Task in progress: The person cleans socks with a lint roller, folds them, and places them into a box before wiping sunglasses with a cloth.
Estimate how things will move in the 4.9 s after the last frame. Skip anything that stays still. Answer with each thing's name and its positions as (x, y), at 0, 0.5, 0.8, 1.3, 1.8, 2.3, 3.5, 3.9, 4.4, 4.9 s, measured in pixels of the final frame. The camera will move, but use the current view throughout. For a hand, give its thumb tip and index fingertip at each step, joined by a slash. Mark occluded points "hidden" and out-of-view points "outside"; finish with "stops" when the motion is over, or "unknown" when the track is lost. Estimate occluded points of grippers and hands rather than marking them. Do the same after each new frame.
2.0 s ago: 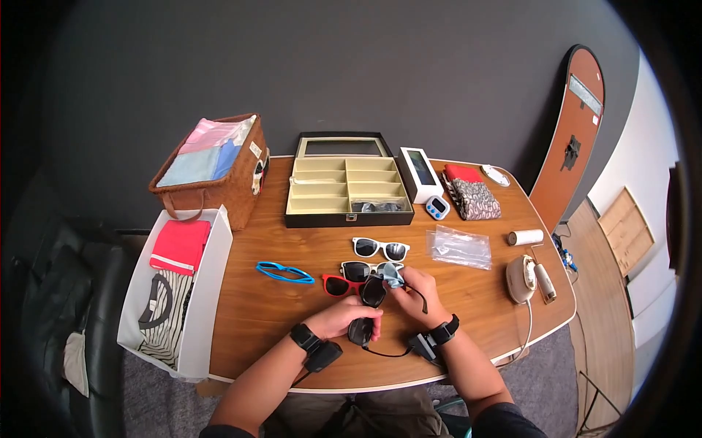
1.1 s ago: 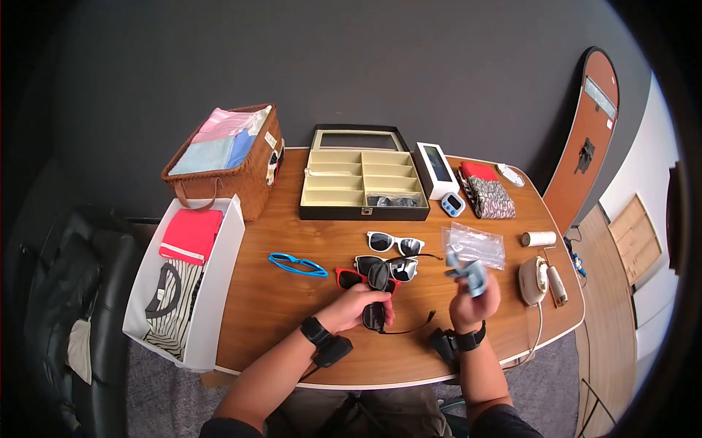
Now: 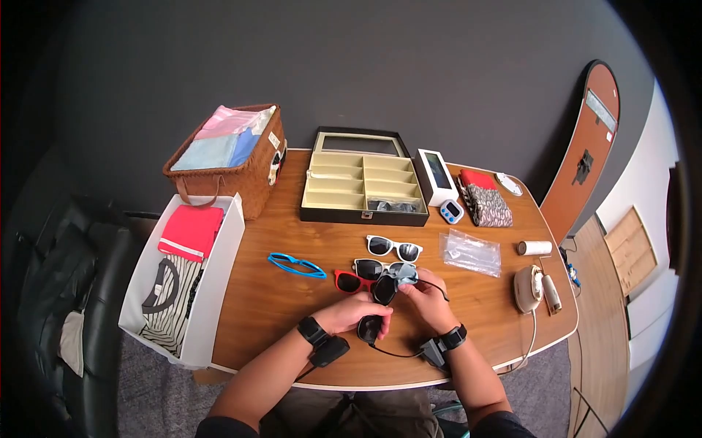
light blue cleaning cloth: (404, 274) (451, 271) (478, 264) (405, 279) (404, 292) (381, 293) (383, 283) (378, 285) (384, 280) (386, 279)
left hand: (390, 309)/(386, 323) (391, 303)/(389, 316) (390, 302)/(388, 315) (385, 296)/(388, 307) (382, 295)/(384, 304) (387, 300)/(391, 306) (389, 305)/(394, 301) (389, 304)/(394, 307) (393, 312)/(392, 317) (393, 309)/(391, 315)
right hand: (401, 284)/(399, 279) (442, 275)/(447, 274) (480, 265)/(475, 262) (402, 284)/(400, 273) (412, 274)/(421, 269) (385, 299)/(384, 292) (389, 296)/(383, 304) (386, 297)/(381, 286) (386, 287)/(390, 281) (389, 286)/(395, 283)

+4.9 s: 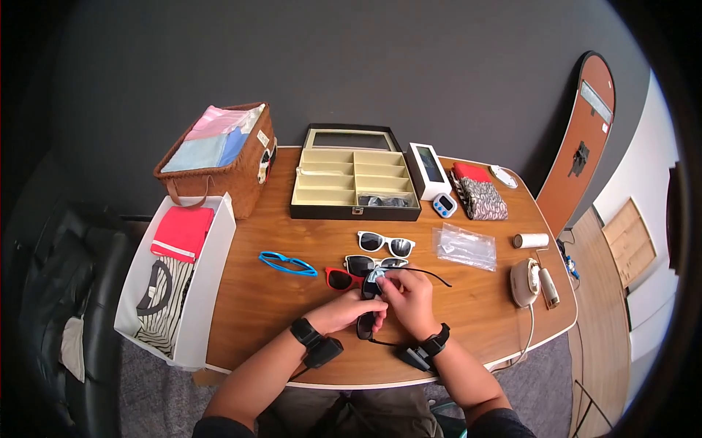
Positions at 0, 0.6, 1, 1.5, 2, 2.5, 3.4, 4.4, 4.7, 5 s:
left hand: (384, 306)/(383, 312) (374, 295)/(387, 304) (374, 295)/(387, 294) (373, 298)/(386, 298) (379, 305)/(390, 302) (373, 303)/(387, 301) (377, 304)/(390, 298) stops
right hand: (380, 283)/(386, 279) (392, 280)/(398, 273) (384, 289)/(385, 281) (381, 293)/(382, 293) (382, 298)/(383, 299) (387, 291)/(383, 285) (383, 298)/(376, 285) (384, 294)/(376, 282) (389, 286)/(382, 276) (392, 294)/(381, 289)

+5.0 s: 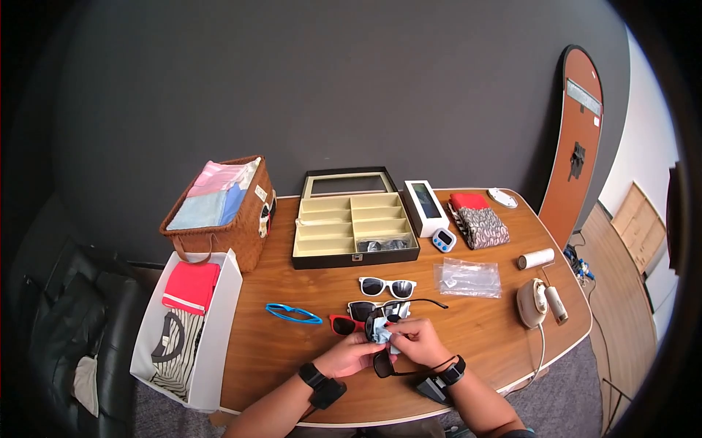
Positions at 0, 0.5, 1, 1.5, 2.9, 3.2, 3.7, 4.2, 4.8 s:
black sunglasses: (377, 345) (376, 351) (377, 352) (376, 348) (368, 314) stops
left hand: (380, 346)/(391, 336) (382, 346)/(395, 343) (384, 348)/(395, 348) (379, 343)/(392, 337) (371, 326)/(375, 307) (364, 320)/(369, 301) (369, 324)/(368, 300) (362, 318)/(370, 301) (365, 321)/(370, 303)
right hand: (393, 336)/(382, 332) (386, 345)/(380, 344) (386, 342)/(387, 340) (386, 339)/(377, 330) (370, 346)/(378, 338) (365, 353)/(381, 340) (362, 359)/(379, 347) (375, 343)/(376, 329) (367, 354)/(377, 335)

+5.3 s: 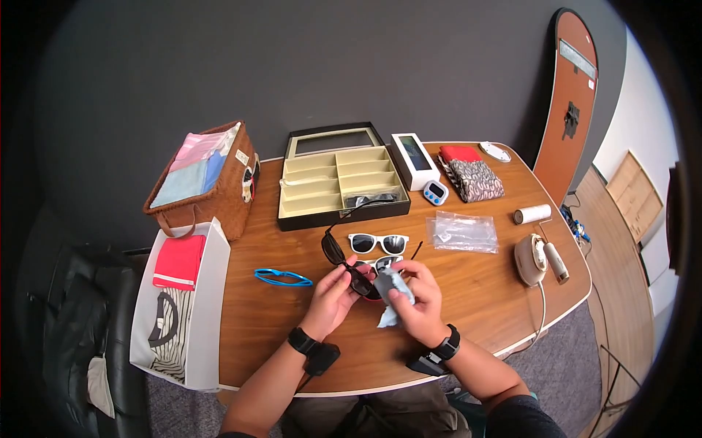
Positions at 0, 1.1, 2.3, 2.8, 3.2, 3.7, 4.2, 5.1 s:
black sunglasses: (347, 266) (357, 275) (352, 271) (342, 268) (343, 267) (341, 267) (347, 271) (327, 261)
light blue cleaning cloth: (392, 291) (370, 284) (368, 282) (362, 287) (361, 282) (368, 272) (372, 286) (367, 316)
left hand: (346, 274)/(356, 255) (358, 283)/(364, 264) (347, 276)/(361, 262) (339, 273)/(351, 259) (340, 272)/(352, 261) (341, 275)/(350, 259) (347, 281)/(356, 262) (329, 272)/(336, 253)
right hand: (389, 294)/(401, 300) (374, 313)/(371, 290) (368, 314)/(364, 282) (366, 319)/(358, 289) (361, 321)/(357, 297) (367, 313)/(369, 292) (368, 303)/(373, 298) (382, 318)/(369, 315)

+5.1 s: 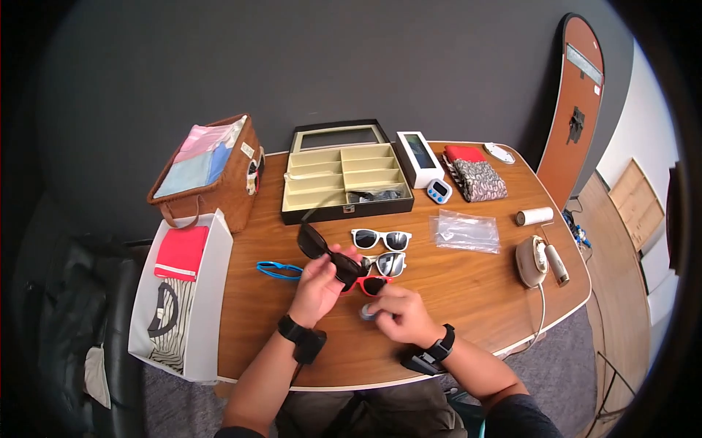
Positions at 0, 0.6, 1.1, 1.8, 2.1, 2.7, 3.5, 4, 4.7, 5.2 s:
black sunglasses: (330, 255) (305, 267) (309, 266) (355, 267) (353, 267) (387, 275) (476, 234) (476, 233) (444, 240) (402, 256)
light blue cleaning cloth: (367, 312) (360, 325) stops
clear plastic sleeve: hidden hidden hidden hidden hidden hidden (471, 222) (373, 242) (291, 307) (340, 284)
left hand: (332, 265)/(339, 247) (294, 285)/(312, 257) (300, 286)/(318, 258) (355, 280)/(366, 262) (359, 284)/(366, 264) (385, 294)/(380, 265) (458, 249)/(455, 247) (338, 300)/(344, 269) (311, 313)/(312, 298) (365, 284)/(357, 284)
right hand: (383, 313)/(370, 310) (369, 306)/(381, 305) (366, 307)/(373, 303) (409, 288)/(435, 252) (396, 290)/(410, 248) (394, 272)/(395, 258) (484, 235)/(476, 235) (485, 234)/(477, 237) (455, 234)/(446, 239) (415, 249)/(412, 260)

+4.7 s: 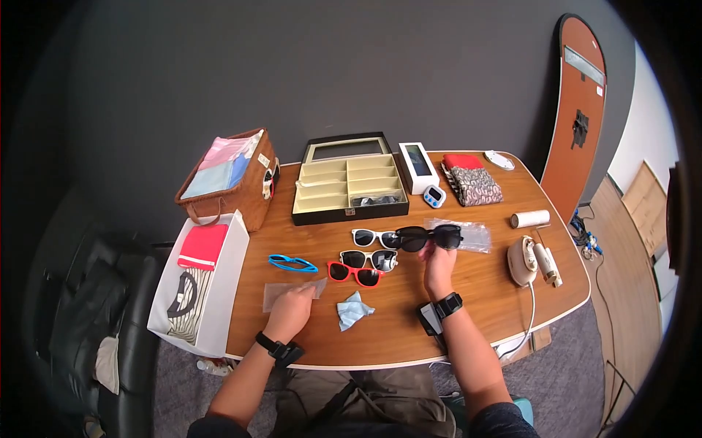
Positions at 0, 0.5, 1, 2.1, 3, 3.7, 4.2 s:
black sunglasses: (429, 237) (389, 250) (387, 252) (376, 261) (346, 279) (333, 288) (339, 291)
clear plastic sleeve: (294, 292) (335, 271) (342, 277) (334, 279) (317, 277) (301, 283) (306, 287)
left hand: (311, 298)/(313, 286) (356, 272)/(350, 272) (359, 277)/(357, 273) (362, 282)/(357, 246) (355, 279)/(349, 249) (348, 303)/(338, 252) (326, 306)/(328, 281)
right hand: (439, 231)/(432, 236) (401, 244)/(398, 253) (397, 246)/(398, 257) (383, 263)/(381, 261) (372, 280)/(369, 270) (374, 267)/(372, 269) (366, 292)/(362, 283)

